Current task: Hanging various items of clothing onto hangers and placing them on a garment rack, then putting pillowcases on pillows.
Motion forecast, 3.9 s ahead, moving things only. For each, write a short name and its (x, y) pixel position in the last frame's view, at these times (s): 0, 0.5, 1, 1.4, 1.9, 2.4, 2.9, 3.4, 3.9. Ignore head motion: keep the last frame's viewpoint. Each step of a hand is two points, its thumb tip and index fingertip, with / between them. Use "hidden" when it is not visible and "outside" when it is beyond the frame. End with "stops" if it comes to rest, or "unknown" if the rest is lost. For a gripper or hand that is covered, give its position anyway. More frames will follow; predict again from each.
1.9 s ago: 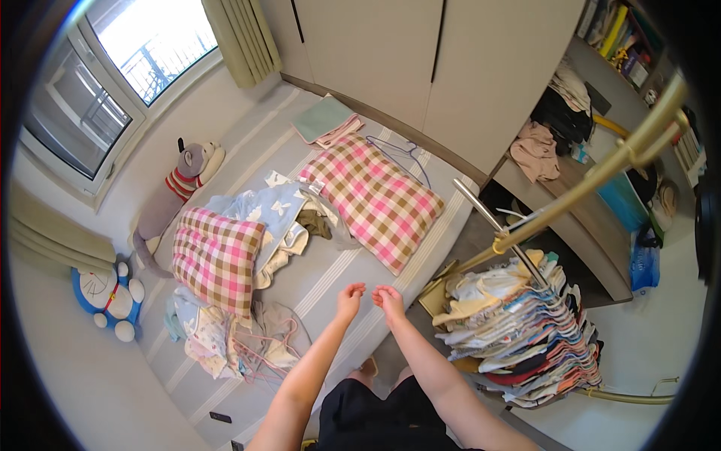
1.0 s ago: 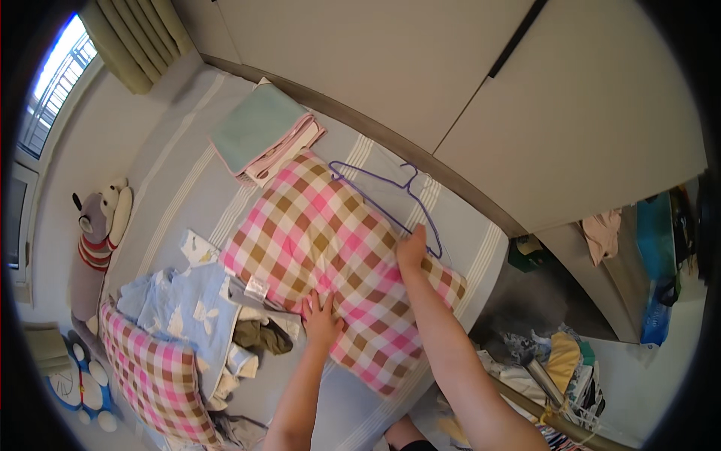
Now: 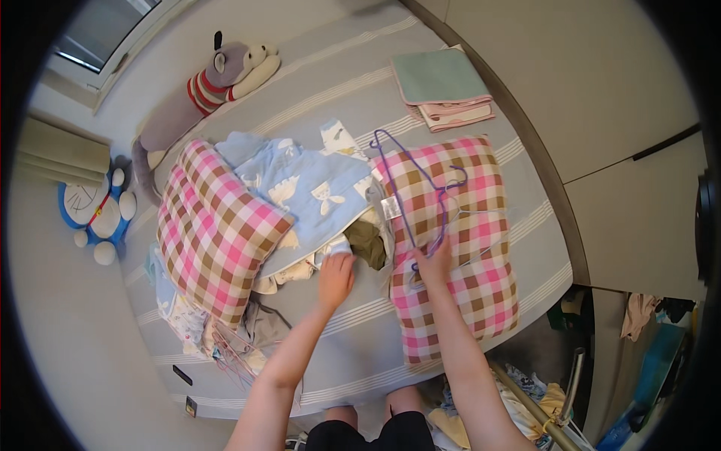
purple hanger: (419, 192) (421, 209) (408, 244) (399, 288) (349, 349) (375, 385) (294, 394) (313, 373) (344, 370)
pale blue hanger: (451, 220) (458, 251) (460, 272) (438, 300) (405, 337) (366, 374) (315, 404) (303, 369) (323, 334)
light blue bunny blanket: (304, 189) (264, 166) (301, 186) (300, 218) (278, 247) (283, 258) stops
navy blue garment: hidden (359, 194) (347, 242) (335, 292) (259, 405) (249, 434) stops
white shirt: hidden (334, 210) (330, 254) (327, 291) (258, 320) (295, 350) stops
olive green garment: (366, 241) (366, 241) (366, 241) (303, 323) (236, 394) (236, 439) stops
cream printed baby garment: (339, 139) (339, 139) (339, 139) (340, 210) (312, 323) (315, 312) stops
left hand: (353, 270)/(355, 253) (270, 214)/(274, 196) (343, 228)/(345, 219) (289, 300)/(290, 291) (231, 363)/(228, 353) (255, 390)/(233, 371) (302, 410)/(312, 392) (301, 385)/(296, 371) (320, 354)/(316, 340)
right hand: (410, 250)/(442, 229) (417, 250)/(416, 248) (410, 290)/(408, 287) (398, 335)/(395, 334) (354, 388)/(356, 388) (370, 420)/(376, 413) (336, 435)/(333, 429) (341, 409)/(348, 404) (362, 419)/(365, 416)

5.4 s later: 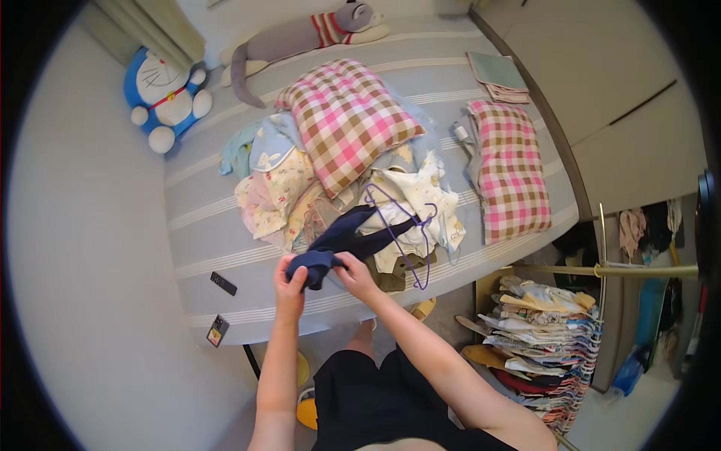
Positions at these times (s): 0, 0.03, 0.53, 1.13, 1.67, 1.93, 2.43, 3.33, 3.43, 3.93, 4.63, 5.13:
navy blue garment: (332, 248) (334, 246) (368, 237) (255, 308) (256, 293) (249, 296) (267, 317) (494, 423) (501, 419) (510, 360) (528, 318) (571, 301)
small bright pink hanger: (318, 247) (318, 247) (318, 247) (318, 247) (307, 250) (298, 264) (292, 306) (517, 427) (529, 417) (538, 362) (552, 319) (593, 308)
left hand: (310, 263)/(309, 259) (308, 261)/(307, 254) (364, 273)/(367, 264) (241, 315)/(234, 314) (278, 303)/(269, 293) (273, 302)/(263, 296) (274, 287)/(271, 283) (492, 387)/(492, 381) (506, 386)/(506, 379) (524, 325)/(531, 320) (535, 279)/(547, 278) (570, 311)/(574, 300)
right hand: (339, 264)/(337, 252) (336, 262)/(332, 251) (388, 271)/(390, 260) (260, 313)/(252, 307) (327, 256)/(330, 253) (315, 276)/(316, 273) (323, 315)/(321, 309) (518, 406)/(520, 406) (514, 406)/(519, 403) (514, 373)/(520, 366) (531, 334)/(530, 331) (567, 307)/(566, 300)

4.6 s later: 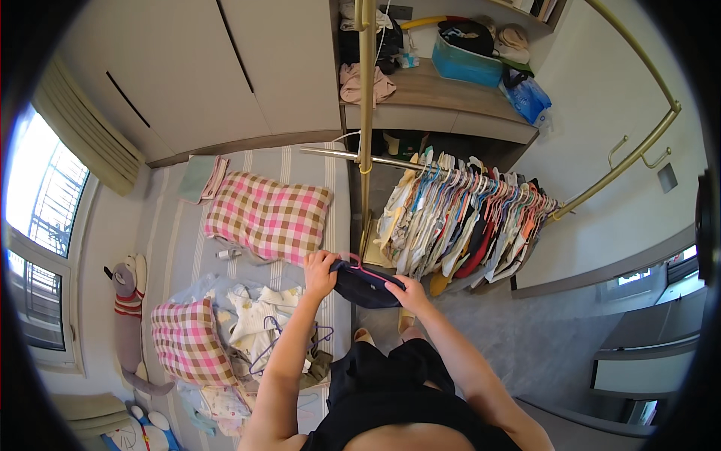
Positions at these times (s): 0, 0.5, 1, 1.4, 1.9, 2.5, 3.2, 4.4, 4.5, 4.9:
purple hanger: (274, 344) (274, 344) (274, 344) (274, 344) (274, 344) (274, 344) (274, 344) (296, 355) (303, 355) (325, 343)
navy blue garment: (365, 285) (382, 215) (373, 222) (360, 235) (377, 248) (377, 225) (386, 231) stops
small bright pink hanger: (366, 271) (396, 191) (405, 186) (393, 197) (376, 210) (382, 205) (402, 211) hidden hidden hidden
white shirt: (261, 344) (261, 344) (261, 344) (261, 344) (261, 344) (261, 344) (261, 344) (261, 344) (274, 358) (279, 357)
left hand: (334, 265)/(337, 252) (394, 215)/(387, 204) (394, 202)/(396, 194) (385, 214)/(388, 202) (373, 229)/(368, 232) (379, 226)/(376, 218) (371, 287)/(361, 276) (308, 357)/(303, 355) (306, 358)/(303, 357) (308, 361)/(306, 361)
right hand: (387, 282)/(387, 277) (388, 219)/(383, 216) (438, 185)/(437, 170) (439, 194)/(434, 182) (423, 222)/(416, 209) (410, 268)/(409, 264) (384, 291)/(381, 290) (332, 349)/(341, 350) (342, 353)/(352, 354) (356, 350)/(365, 353)

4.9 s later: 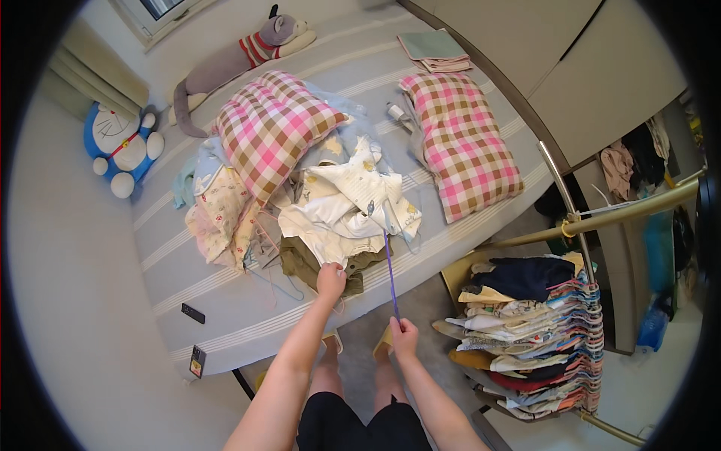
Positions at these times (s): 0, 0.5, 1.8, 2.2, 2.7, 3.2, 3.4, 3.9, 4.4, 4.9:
purple hanger: (392, 282) (397, 295) (501, 407) (511, 418) (471, 440) (470, 446) (484, 430) (503, 416) (511, 429) (534, 418)
white shirt: (330, 233) (338, 230) (466, 385) (443, 379) (432, 378) (432, 393) (439, 389) (487, 414) (481, 439) (471, 416)
left hand: (343, 268)/(341, 265) (322, 248)/(322, 245) (425, 353)/(427, 339) (447, 344)/(446, 339) (448, 336)/(444, 330) (454, 349)/(453, 341) (459, 356)/(460, 347) (502, 421)/(505, 411) (504, 421)/(491, 413) (507, 413)/(488, 405)
right hand: (395, 317)/(396, 328) (396, 332)/(398, 343) (490, 392)/(483, 388) (493, 418)/(494, 415) (473, 428)/(473, 422) (476, 429)/(474, 422) (483, 423)/(482, 418) (501, 411)/(495, 406) (508, 423)/(517, 420) (466, 404)/(476, 398)

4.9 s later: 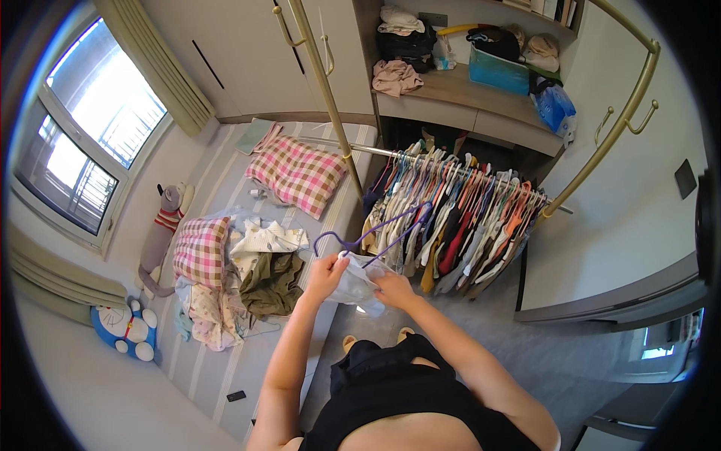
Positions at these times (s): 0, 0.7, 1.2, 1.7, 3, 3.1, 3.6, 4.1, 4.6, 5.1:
purple hanger: (366, 242) (337, 281) (361, 276) (366, 266) (383, 182) (384, 188) hidden hidden hidden hidden
white shirt: (358, 284) (363, 289) (367, 295) (372, 280) (374, 185) (370, 190) (370, 201) stops
large pale pink hanger: hidden hidden hidden hidden hidden hidden hidden (230, 300) (230, 300) (242, 314)
left hand: (345, 256)/(339, 264) (333, 281)/(319, 284) (320, 265)/(313, 268) (330, 252)/(327, 252) (367, 201)/(368, 186) (369, 205)/(370, 191) (331, 258)/(331, 254) (283, 308)/(281, 305) (273, 325)/(269, 326) (264, 323)/(269, 324)
right hand: (378, 289)/(379, 280) (380, 287)/(378, 277) (389, 282)/(391, 282) (389, 272)/(389, 275) (374, 202)/(382, 200) (376, 210)/(383, 209) (342, 250)/(341, 250) (305, 277)/(304, 276) (280, 309)/(281, 299) (297, 277)/(298, 274)

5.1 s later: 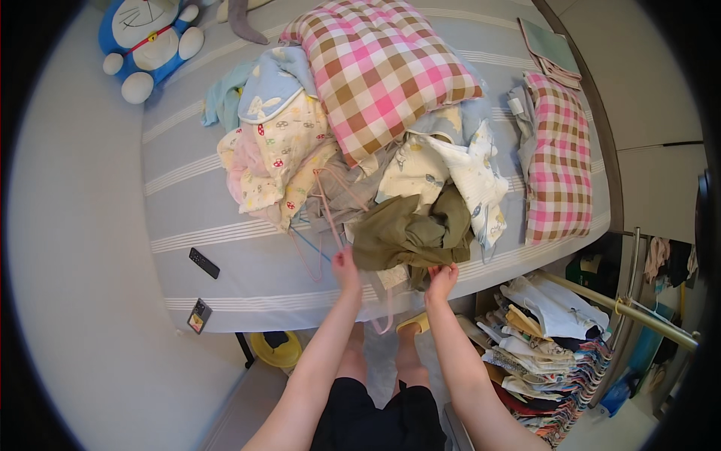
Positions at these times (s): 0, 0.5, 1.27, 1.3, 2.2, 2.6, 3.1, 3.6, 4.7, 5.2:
olive green garment: (411, 235) (375, 244) (376, 236) (377, 236) (404, 395) outside (473, 441) (486, 406) outside (487, 435)
large pale pink hanger: (344, 242) (262, 317) (472, 314) (477, 315) (463, 431) outside outside outside outside outside
left hand: (342, 245)/(344, 248) (267, 315)/(274, 308) (409, 282)/(407, 272) (423, 284)/(425, 272) (454, 417)/(458, 407) (492, 450)/(501, 449) (476, 402)/(482, 397) (530, 391)/(528, 380) outside (516, 441)/(520, 436)
right hand: (443, 260)/(445, 256) (342, 297)/(341, 288) (473, 307)/(461, 308) (479, 313)/(467, 314) (449, 404)/(460, 383) (485, 437)/(492, 429) (502, 442)/(503, 437) outside outside/(518, 448) (475, 431)/(484, 424)

